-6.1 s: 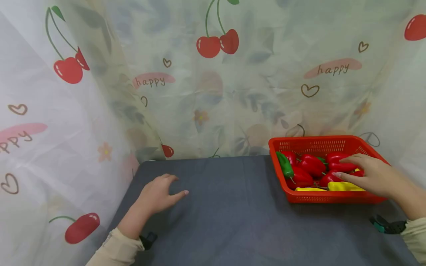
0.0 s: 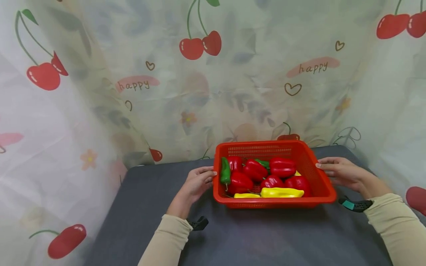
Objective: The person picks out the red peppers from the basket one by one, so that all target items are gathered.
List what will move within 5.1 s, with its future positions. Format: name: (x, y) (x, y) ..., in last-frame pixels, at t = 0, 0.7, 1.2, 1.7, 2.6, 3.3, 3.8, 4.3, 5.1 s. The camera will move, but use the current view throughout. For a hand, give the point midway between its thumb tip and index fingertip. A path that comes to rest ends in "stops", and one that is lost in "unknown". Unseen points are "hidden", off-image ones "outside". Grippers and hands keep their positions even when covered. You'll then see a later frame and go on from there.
red plastic basket: (272, 174) (241, 178) (235, 177) stops
red bell pepper: (283, 168) (283, 168) (283, 168) (283, 168) (283, 168) (283, 168) (283, 168) (283, 168) (237, 164)
left hand: (216, 169) (190, 173) (183, 174) stops
right hand: (309, 165) (284, 166) (277, 164) (275, 162) (280, 159) (276, 153) (256, 150) (242, 154) (241, 162)

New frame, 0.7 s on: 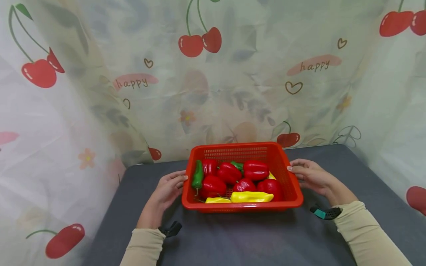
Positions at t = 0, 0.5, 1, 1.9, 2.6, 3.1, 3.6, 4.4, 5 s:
red bell pepper: (256, 170) (256, 170) (256, 170) (256, 170) (256, 170) (256, 170) (256, 170) (248, 167) (248, 167)
right hand: (284, 166) (277, 163) (275, 161) (280, 158) (277, 152) (257, 149) (242, 153) (240, 162) (241, 164)

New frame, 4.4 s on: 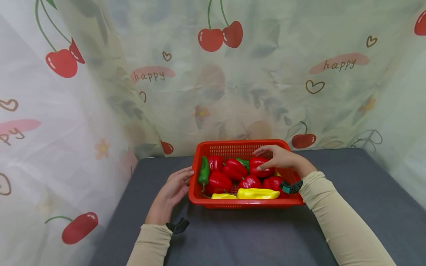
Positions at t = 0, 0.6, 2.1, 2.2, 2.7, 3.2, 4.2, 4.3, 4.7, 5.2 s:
red bell pepper: (262, 167) (262, 167) (289, 144) (295, 144) (313, 151) (316, 161) (313, 167) stops
right hand: (254, 161) (254, 163) (282, 140) (288, 139) (312, 145) (314, 153) (310, 159) stops

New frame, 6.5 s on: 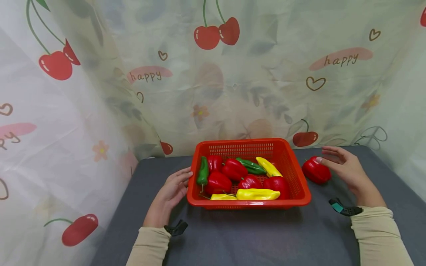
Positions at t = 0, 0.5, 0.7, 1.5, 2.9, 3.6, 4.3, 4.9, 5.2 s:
right hand: (315, 152) (303, 150) (297, 151) (272, 166) (265, 180) (265, 183) (265, 182) (266, 178) (267, 174)

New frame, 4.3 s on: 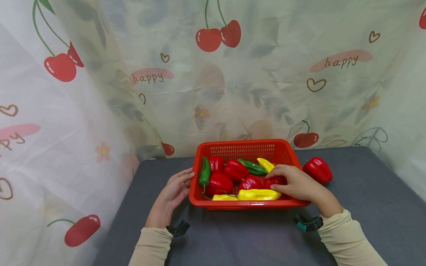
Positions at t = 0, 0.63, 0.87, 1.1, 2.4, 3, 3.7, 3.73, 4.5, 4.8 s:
red bell pepper: (276, 185) (275, 182) (275, 179) (276, 176) (309, 157) (328, 153) (347, 157) (347, 158) (348, 168) (348, 169)
right hand: (266, 183) (267, 179) (268, 175) (271, 170) (306, 149) (326, 145) (347, 148) (348, 148) (349, 159) (349, 159)

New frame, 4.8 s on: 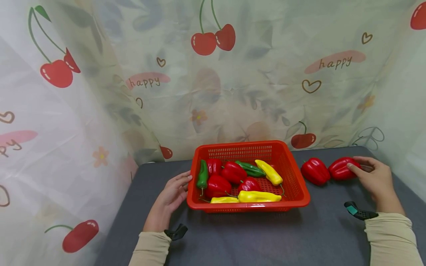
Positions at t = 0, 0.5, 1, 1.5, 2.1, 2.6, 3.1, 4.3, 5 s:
right hand: (346, 159) (346, 160) (346, 159) (342, 152) (319, 144) (286, 136) (253, 145) (226, 162) (228, 166)

